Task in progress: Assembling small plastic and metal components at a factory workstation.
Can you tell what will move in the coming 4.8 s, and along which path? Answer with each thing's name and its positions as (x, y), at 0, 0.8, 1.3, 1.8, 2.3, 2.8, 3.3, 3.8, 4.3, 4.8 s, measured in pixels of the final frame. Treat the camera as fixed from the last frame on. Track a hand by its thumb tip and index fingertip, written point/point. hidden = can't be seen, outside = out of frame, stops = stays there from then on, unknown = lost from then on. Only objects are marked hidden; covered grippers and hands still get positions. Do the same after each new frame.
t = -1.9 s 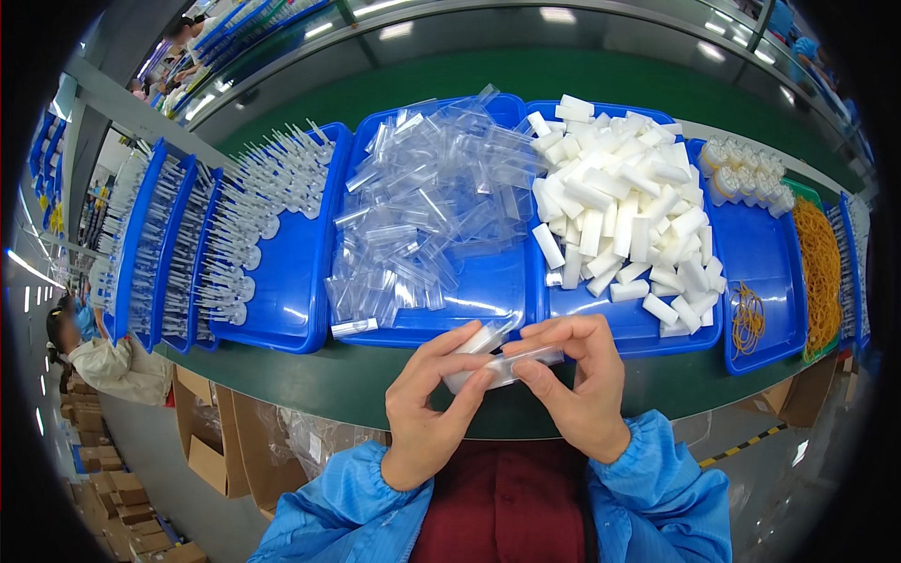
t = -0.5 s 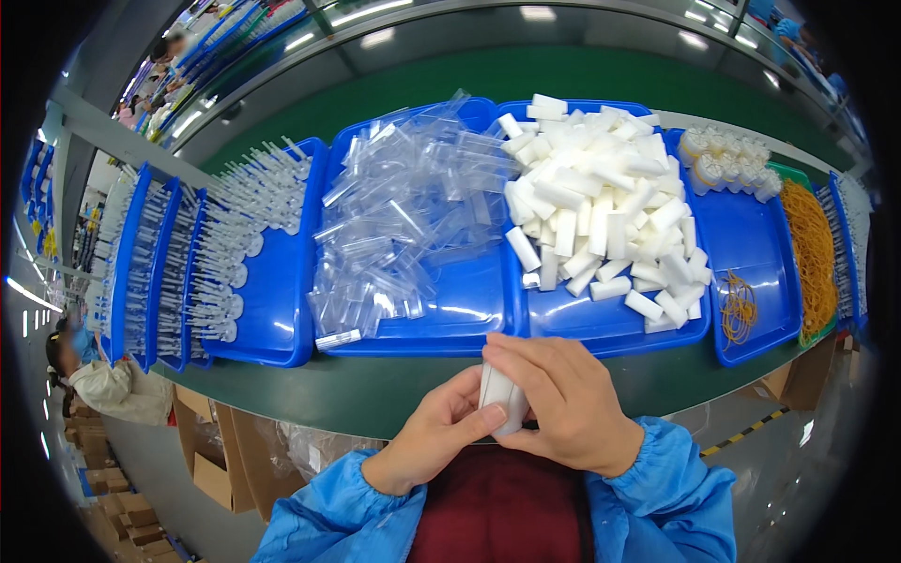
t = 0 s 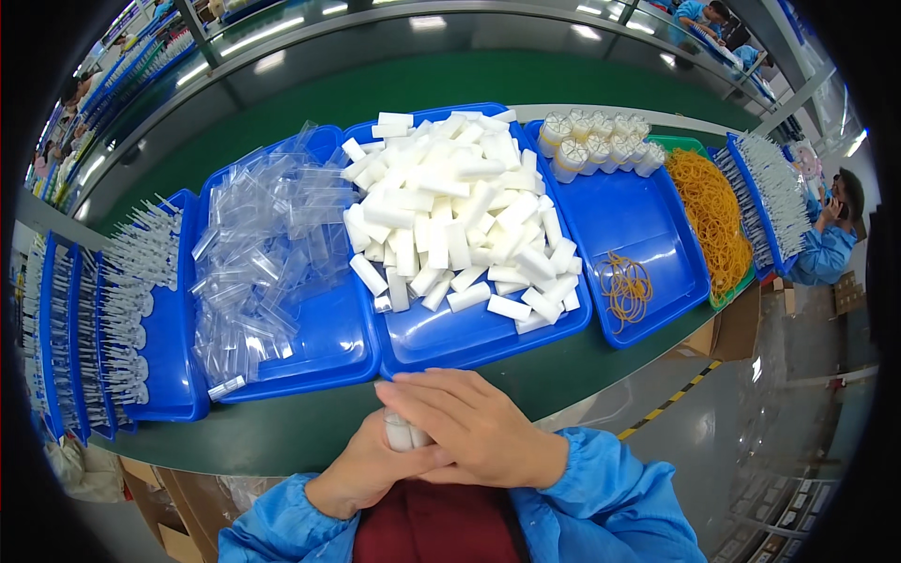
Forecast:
sleeved white foam bundle: (405, 429) (384, 426) (349, 429) (395, 457) (252, 454) (370, 461) (348, 450) (366, 451) (351, 437) (373, 427)
yellow rubber band: hidden (641, 277) (448, 383) (386, 472) (370, 396) (377, 437) (409, 482) (387, 443) (392, 430) (416, 415)
left hand: (447, 454)/(444, 414) (437, 447)/(416, 429) (428, 423)/(398, 414) (439, 461)/(433, 426) (350, 445)/(323, 422) (420, 455)/(373, 367) (372, 423)/(405, 416) (413, 427)/(366, 350) (400, 473)/(370, 386) (409, 474)/(368, 371)
right hand: (413, 461)/(392, 391) (650, 275)/(653, 273) (474, 381)/(470, 364) (390, 508)/(345, 420) (475, 360)/(427, 295) (397, 475)/(394, 387) (402, 523)/(361, 456) (386, 457)/(371, 413) (412, 471)/(394, 387) (429, 447)/(413, 370)

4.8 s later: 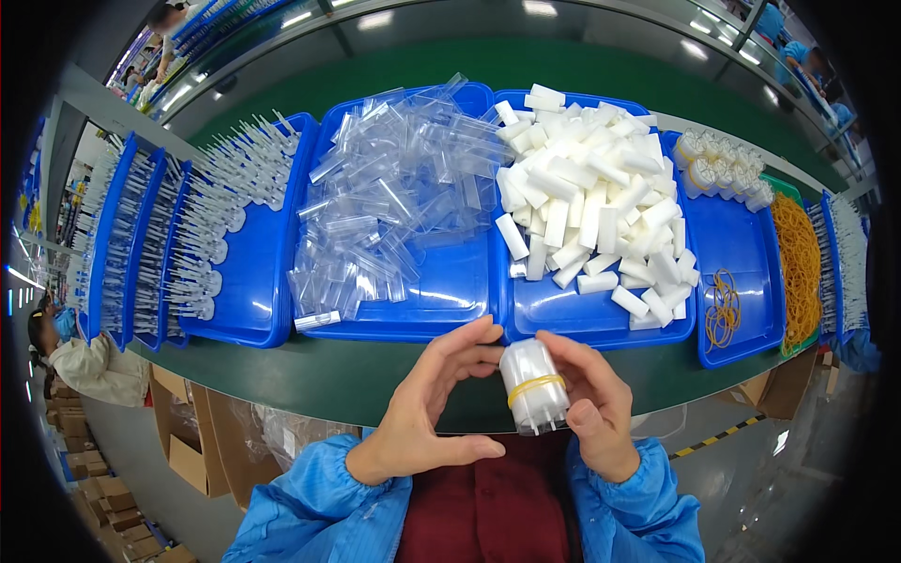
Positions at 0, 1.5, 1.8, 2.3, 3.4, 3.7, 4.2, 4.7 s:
sleeved white foam bundle: (535, 386) (759, 216) stops
pronged plastic base: hidden hidden hidden hidden (262, 254) (268, 270) (498, 344) (516, 388)
white foam piece: (512, 236) (512, 236) (512, 236) (512, 236) (508, 255) (542, 279) (533, 335) (570, 323)
left hand: (510, 445)/(495, 332) (501, 426)/(508, 380) (473, 418)/(478, 373) (351, 333)/(350, 321) (260, 278)/(256, 260) (270, 298)/(262, 273) (496, 372)/(497, 346) (499, 412)/(520, 395)
right hand: (544, 420)/(538, 341) (765, 215)/(777, 207) (776, 213)/(775, 200) (425, 280)/(427, 262) (522, 269)/(503, 226) (542, 307)/(541, 255) (520, 356)/(523, 291) (575, 325)/(566, 291)

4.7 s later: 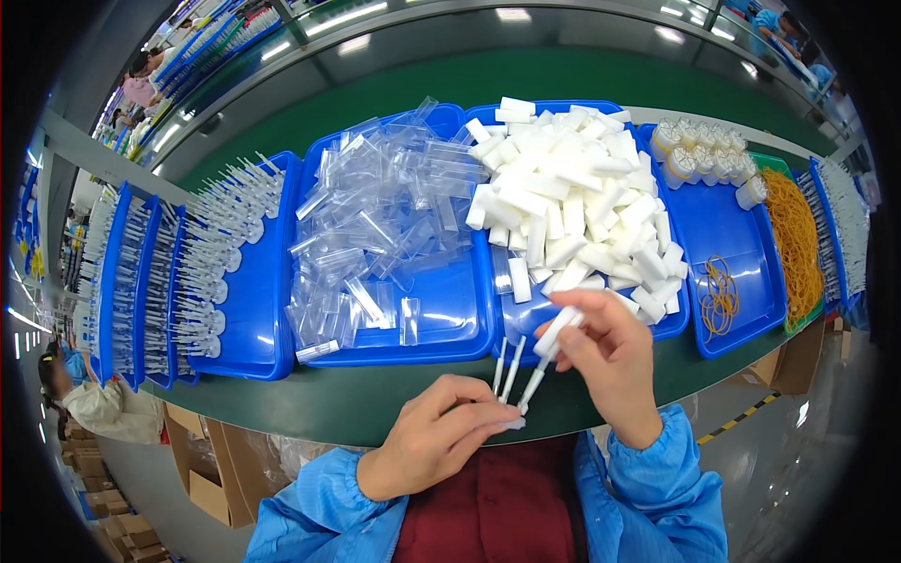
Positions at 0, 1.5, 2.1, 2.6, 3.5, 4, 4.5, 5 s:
pronged plastic base: (511, 400) (473, 357) (482, 371) (499, 388) (496, 389) (484, 372) (486, 384) (488, 392)
white foam piece: (558, 332) (484, 346) (499, 362) (521, 378) hidden hidden hidden hidden
white foam piece: hidden (535, 343) (542, 320) (527, 335) (514, 383) (485, 356) hidden hidden
white foam piece: (618, 303) (618, 303) (618, 303) (618, 303) (618, 303) (575, 322) (501, 361) (505, 382)
left hand: (498, 424)/(515, 406) (472, 384)/(483, 371) (469, 410)/(492, 391) (476, 426)/(508, 409) (480, 413)/(479, 397) (469, 411)/(489, 386) (468, 419)/(489, 399) (474, 414)/(469, 393)
right hand: (564, 333)/(551, 300) (550, 339)/(550, 318) (535, 332)/(539, 303) (531, 329)/(537, 309) (547, 357)/(537, 336) (579, 324)/(583, 307) (523, 357)/(515, 332) (539, 368)/(528, 342)

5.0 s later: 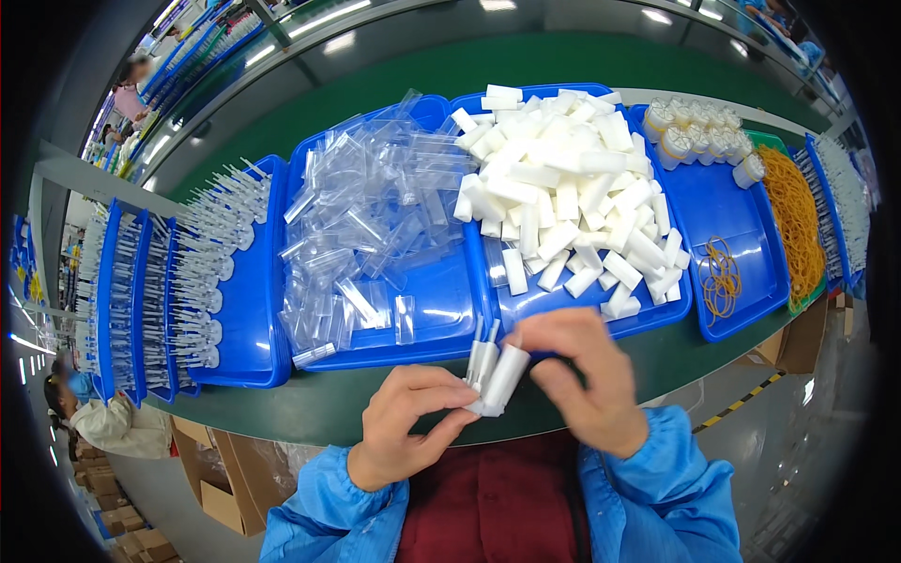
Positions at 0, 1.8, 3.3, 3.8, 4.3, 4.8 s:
pronged plastic base: (487, 388) (450, 356) (457, 399) (382, 383) (430, 384) (438, 388)
white foam piece: hidden (538, 322) (458, 371) hidden hidden hidden
clear plastic sleeve: (404, 320) (404, 320) (404, 320) (430, 324) (465, 330) (477, 374)
left hand: (475, 411)/(467, 391) (450, 385)/(458, 374) (455, 435)/(445, 379) (386, 407)/(366, 369) (428, 407)/(422, 372) (446, 411)/(441, 381)
right hand: (538, 361)/(525, 336) (545, 340)/(539, 312) (481, 411)/(471, 388) (433, 328)/(414, 317) (470, 348)/(468, 286) (466, 388)/(488, 342)

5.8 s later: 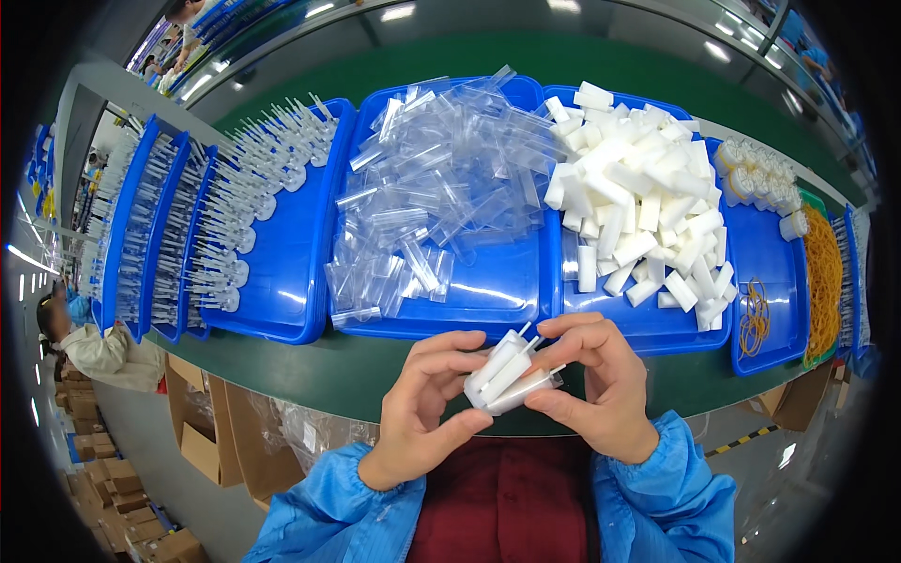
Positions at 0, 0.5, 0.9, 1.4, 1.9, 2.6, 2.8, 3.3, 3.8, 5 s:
pronged plastic base: (500, 379) (473, 356) (481, 345) (502, 345) (504, 360) (503, 363) (521, 372) (505, 378) (478, 358) (518, 368)
clear plastic sleeve: hidden hidden hidden (546, 332) (563, 349) (542, 371) (540, 378) (532, 388) hidden hidden
clear plastic sleeve: hidden hidden hidden hidden hidden hidden hidden hidden (579, 260) (577, 358)
left hand: (489, 411)/(476, 361) (457, 389)/(458, 336) (457, 373)/(457, 328) (484, 375)/(487, 336) (507, 380)/(504, 350) (508, 388)/(513, 354) (489, 400)/(492, 365) (489, 405)/(489, 357) (470, 389)/(476, 347) (521, 385)/(524, 359)
right hand: (525, 401)/(543, 350) (530, 222)/(503, 169) (540, 277)/(520, 244) (565, 333)/(551, 285) (566, 365)/(556, 324) (550, 377)/(559, 342) (570, 366)/(583, 333) (530, 399)/(541, 362) (545, 286)/(564, 236) (548, 354)/(586, 333)

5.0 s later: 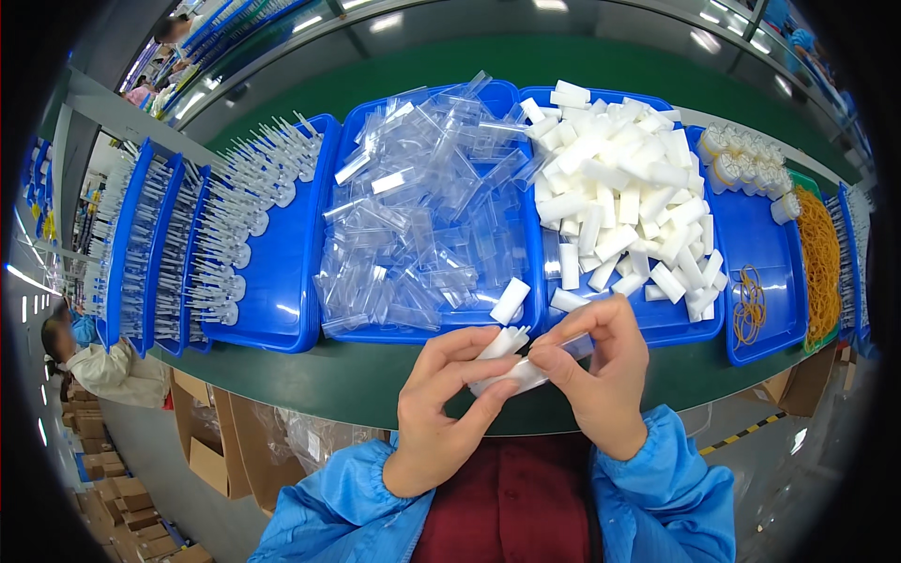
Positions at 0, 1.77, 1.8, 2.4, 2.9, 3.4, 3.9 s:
pronged plastic base: (503, 367) (417, 346) (419, 348) (482, 356) (489, 362) (501, 363) (512, 346)
clear plastic sleeve: (559, 355) (434, 347) (437, 347) hidden hidden hidden hidden
clear plastic sleeve: hidden (447, 265) (456, 258) (524, 347) (532, 362) (537, 369) (526, 342)
left hand: (507, 384)/(508, 359) (408, 365)/(401, 326) (409, 366)/(401, 327) (489, 381)/(488, 347) (497, 381)/(495, 355) (501, 383)/(506, 352) (523, 396)/(505, 325)
right hand: (528, 352)/(567, 329) (495, 283)/(472, 251) (502, 278)/(484, 248) (553, 354)/(546, 319) (551, 380)/(546, 349) (546, 375)/(544, 343) (500, 378)/(543, 279)

